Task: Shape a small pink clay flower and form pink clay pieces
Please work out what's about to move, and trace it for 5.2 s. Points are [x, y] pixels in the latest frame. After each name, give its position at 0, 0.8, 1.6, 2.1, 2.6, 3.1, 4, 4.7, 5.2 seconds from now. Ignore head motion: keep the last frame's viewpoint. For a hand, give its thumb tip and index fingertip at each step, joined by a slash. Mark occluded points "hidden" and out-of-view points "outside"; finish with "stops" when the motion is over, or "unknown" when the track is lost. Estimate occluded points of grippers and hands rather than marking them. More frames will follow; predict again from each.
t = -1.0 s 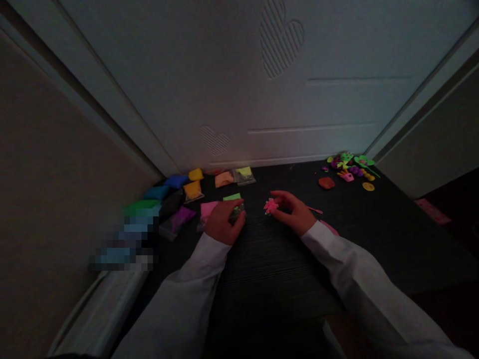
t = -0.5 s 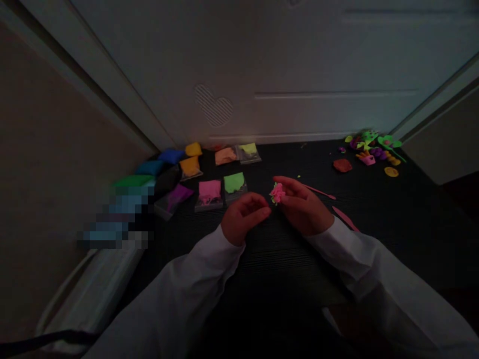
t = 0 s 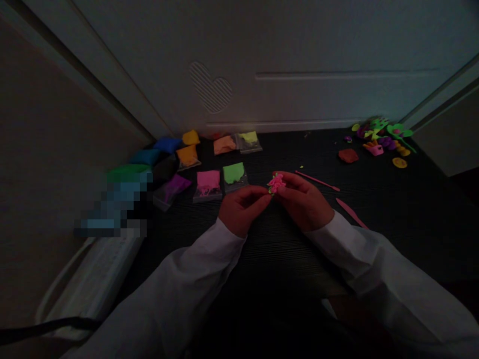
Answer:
pink clay flower: [277, 183] [276, 186] [275, 189] [275, 188] [276, 187] [275, 189] [274, 189] [289, 182] [288, 183]
left hand: [270, 200]/[270, 194] [274, 202]/[273, 198] [269, 196]/[265, 191] [267, 196]/[267, 194] [266, 196]/[267, 194] [265, 197]/[265, 194] [266, 197]/[265, 190] [240, 195]/[240, 176] [214, 195]/[221, 173]
right hand: [279, 191]/[279, 174] [277, 193]/[278, 177] [277, 198]/[275, 175] [277, 198]/[277, 174] [277, 197]/[276, 177] [277, 197]/[274, 180] [274, 199]/[272, 182] [289, 186]/[289, 171] [296, 178]/[295, 168]

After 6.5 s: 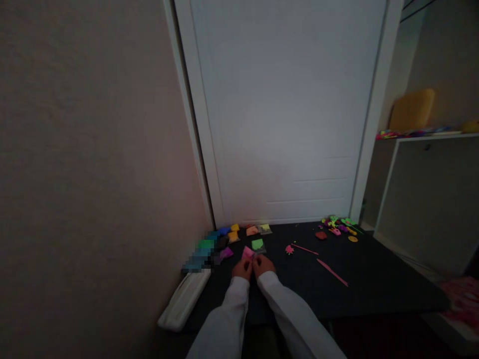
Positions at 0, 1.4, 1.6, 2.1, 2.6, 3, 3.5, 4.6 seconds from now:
bag of pink clay: [248, 255] [256, 262] [256, 261] [255, 261] [256, 263] [257, 262] [250, 258] [245, 256]
left hand: [252, 263]/[253, 264] [254, 269]/[253, 251] [253, 268]/[251, 253] [253, 264]/[253, 257] [254, 265]/[255, 258] [257, 265]/[256, 259] [250, 264]/[246, 258] [245, 262]/[241, 258]

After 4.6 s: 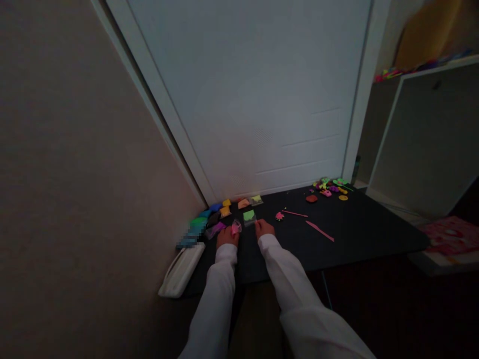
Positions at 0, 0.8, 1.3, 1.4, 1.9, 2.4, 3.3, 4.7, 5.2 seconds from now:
bag of pink clay: [236, 228] [236, 224] [236, 225] [237, 225] [237, 226] [236, 225] [235, 223] [243, 226] [245, 225]
left hand: [236, 234]/[233, 231] [237, 230]/[235, 221] [241, 230]/[240, 219] [242, 229]/[241, 219] [242, 231]/[243, 221] [238, 231]/[237, 221] [238, 228]/[236, 219] [243, 229]/[244, 222] [245, 228]/[246, 222]
right hand: [255, 226]/[256, 223] [250, 218]/[250, 223] [248, 224]/[247, 224] [247, 227]/[246, 224] [246, 225]/[246, 225] [254, 219]/[251, 214] [255, 214]/[256, 211] [246, 228]/[244, 226] [246, 227]/[246, 226]

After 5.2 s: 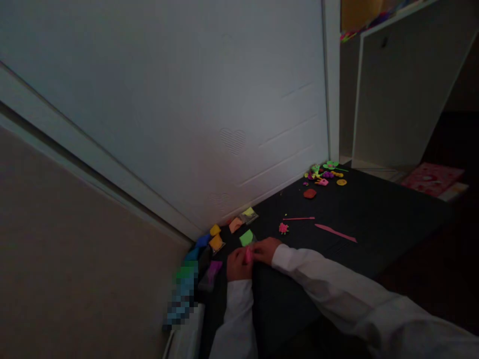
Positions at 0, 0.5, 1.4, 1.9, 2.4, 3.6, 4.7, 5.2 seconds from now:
bag of pink clay: [249, 256] [248, 256] [235, 251] [232, 251] [232, 253] [229, 257] stops
small pink clay piece: hidden hidden [259, 237] [257, 238] [255, 240] [250, 240] [249, 242] [252, 244]
left hand: [248, 256]/[246, 247] [247, 257]/[245, 247] [239, 253]/[232, 248] [236, 253]/[229, 249] [232, 258]/[224, 248] [259, 247]/[256, 245] [251, 247]/[245, 241] [254, 247]/[250, 241]
right hand: [250, 257]/[249, 253] [253, 252]/[252, 251] [256, 235]/[260, 239] [258, 230]/[253, 233] [257, 241]/[253, 236] [256, 230]/[253, 237] [253, 236]/[249, 241] unknown

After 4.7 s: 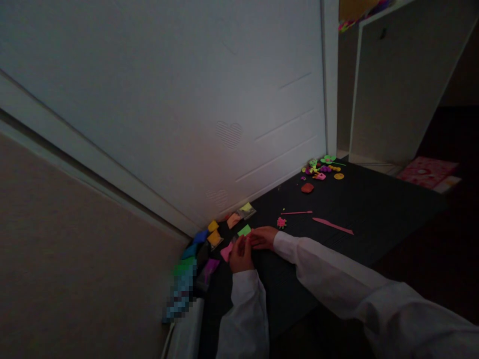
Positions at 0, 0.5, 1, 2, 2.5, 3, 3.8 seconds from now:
bag of pink clay: [227, 251] [227, 251] [227, 251] [233, 247] [234, 249] [245, 252] [247, 256]
small pink clay piece: [248, 236] [251, 238] [251, 238] [251, 242] [257, 247] [263, 252] hidden
left hand: [249, 241]/[244, 236] [252, 241]/[249, 236] [253, 243]/[250, 239] [239, 253]/[231, 238] [233, 249]/[228, 242] [246, 246]/[247, 244] [240, 248]/[240, 246]

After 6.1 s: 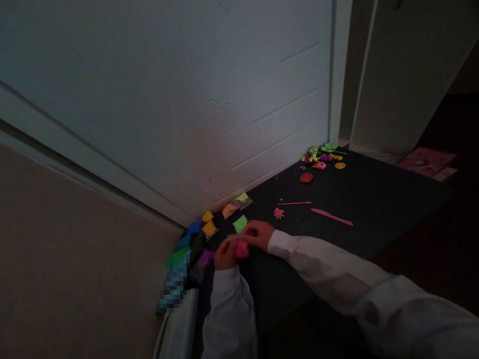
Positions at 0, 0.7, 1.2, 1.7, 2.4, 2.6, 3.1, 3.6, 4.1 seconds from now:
bag of pink clay: [241, 247] [245, 249] [243, 248] [242, 248] [242, 248] [243, 248] [245, 249] [221, 242] [226, 238]
left hand: [237, 238]/[237, 238] [238, 239]/[238, 238] [237, 240]/[238, 239] [234, 240]/[235, 238] [234, 239]/[236, 237] [235, 239]/[236, 237] [239, 240]/[240, 240] [216, 243]/[216, 235] [238, 241]/[234, 233]
right hand: [243, 238]/[244, 237] [243, 239]/[243, 238] [244, 241]/[243, 239] [247, 238]/[247, 237] [244, 240]/[245, 238] [244, 240]/[244, 238] [244, 242]/[244, 240] [250, 237]/[249, 233] [254, 242]/[252, 240]

